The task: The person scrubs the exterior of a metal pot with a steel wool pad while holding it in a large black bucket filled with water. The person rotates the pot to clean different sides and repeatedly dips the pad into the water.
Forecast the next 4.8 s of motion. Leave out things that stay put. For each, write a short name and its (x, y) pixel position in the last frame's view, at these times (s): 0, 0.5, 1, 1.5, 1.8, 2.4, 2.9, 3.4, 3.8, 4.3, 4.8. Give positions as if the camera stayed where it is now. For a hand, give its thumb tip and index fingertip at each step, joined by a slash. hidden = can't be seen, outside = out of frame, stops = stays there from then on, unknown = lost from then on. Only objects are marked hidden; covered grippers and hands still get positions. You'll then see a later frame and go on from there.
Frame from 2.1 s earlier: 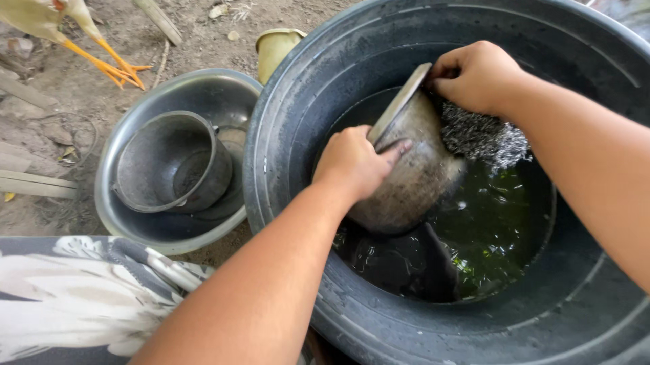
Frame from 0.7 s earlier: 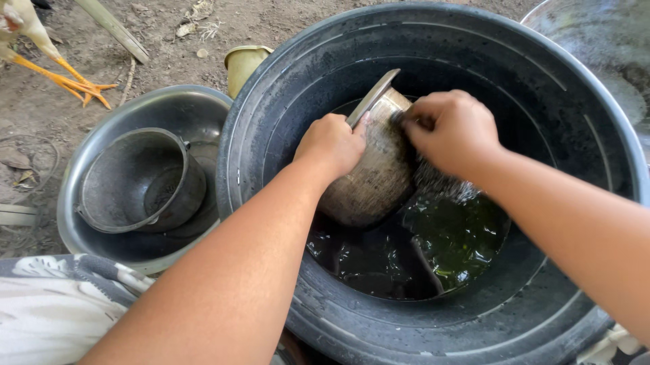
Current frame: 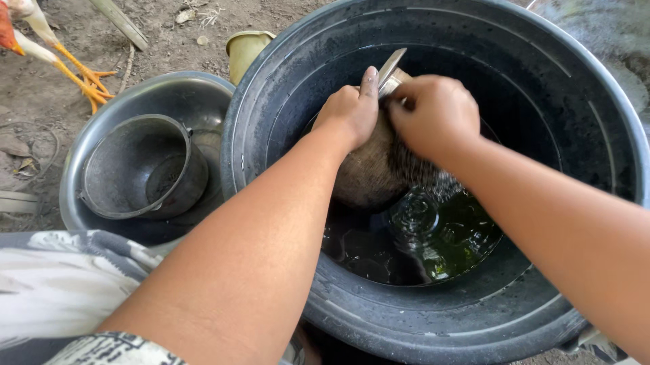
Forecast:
tarnished metal pot: (368, 150) (371, 148) (368, 147) (381, 146) (377, 143) (375, 150) (395, 138) (397, 125) (398, 129) (394, 131) (389, 145)
steel wool pad: (420, 166) (426, 143) (413, 164) (426, 124) (421, 165) (421, 176) (432, 191) (402, 211) (414, 195) (412, 188) (430, 184)
left hand: (369, 70)/(366, 113) (372, 69)/(368, 104) (379, 59)/(373, 95) (377, 66)/(371, 99) (377, 64)/(373, 99) (382, 70)/(375, 104) (390, 55)/(374, 104) (395, 52)/(378, 101) (392, 46)/(373, 83) (393, 51)/(381, 92) (392, 69)/(380, 111)
right hand: (393, 107)/(395, 102) (398, 86)/(400, 81) (393, 105)/(388, 99) (401, 69)/(406, 67) (392, 107)/(394, 98) (397, 116)/(401, 112) (420, 126)/(426, 125) (398, 155)/(405, 152) (411, 147)/(416, 150) (407, 123)/(418, 125) (407, 116)/(411, 109)

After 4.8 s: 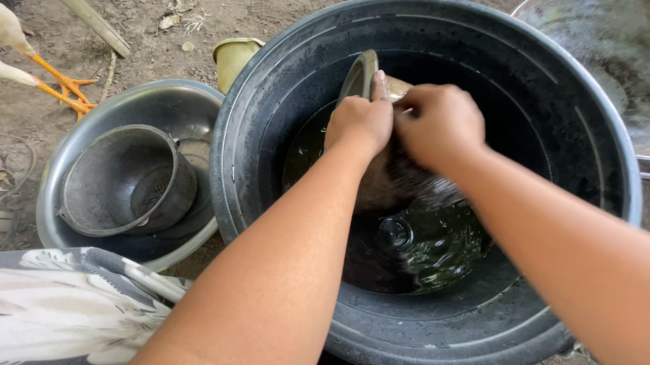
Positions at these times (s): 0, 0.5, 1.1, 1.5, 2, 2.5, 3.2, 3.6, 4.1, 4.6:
steel wool pad: (425, 180) (414, 187) (427, 180) (462, 172) (454, 173) (443, 181) (453, 165) (413, 182) (420, 187) (418, 178)
left hand: (383, 64)/(372, 108) (380, 71)/(369, 113) (382, 75)/(377, 120) (383, 96)/(379, 135) (387, 100)/(379, 136) (382, 102)/(373, 139) (383, 112)/(376, 147) (370, 119)/(354, 144) (370, 127)/(354, 136) (370, 126)/(353, 137)
right hand: (400, 112)/(402, 105) (397, 133)/(403, 122) (415, 118)/(420, 115) (443, 110)/(444, 108) (434, 111)/(437, 108) (418, 120)/(424, 116) (426, 105)/(430, 104) (402, 161)/(408, 159) (419, 164)/(422, 158) (409, 167)/(414, 164)

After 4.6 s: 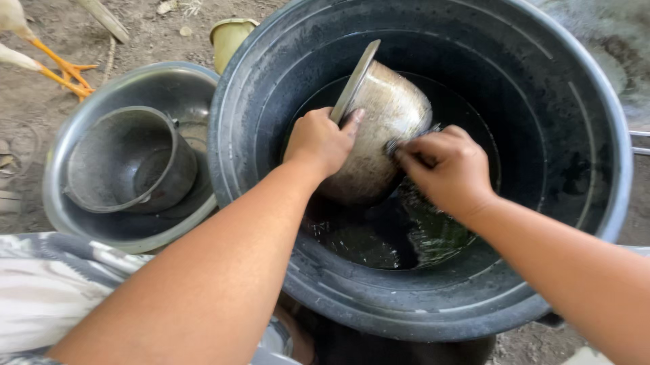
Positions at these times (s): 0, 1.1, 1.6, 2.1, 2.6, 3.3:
steel wool pad: (410, 167) (420, 186) (415, 179) (411, 158) (421, 178) (409, 190)
right hand: (402, 156)/(407, 153) (418, 138)/(423, 138) (410, 141)/(416, 142) (406, 129)/(412, 122) (401, 144)/(405, 138) (403, 152)/(407, 150)

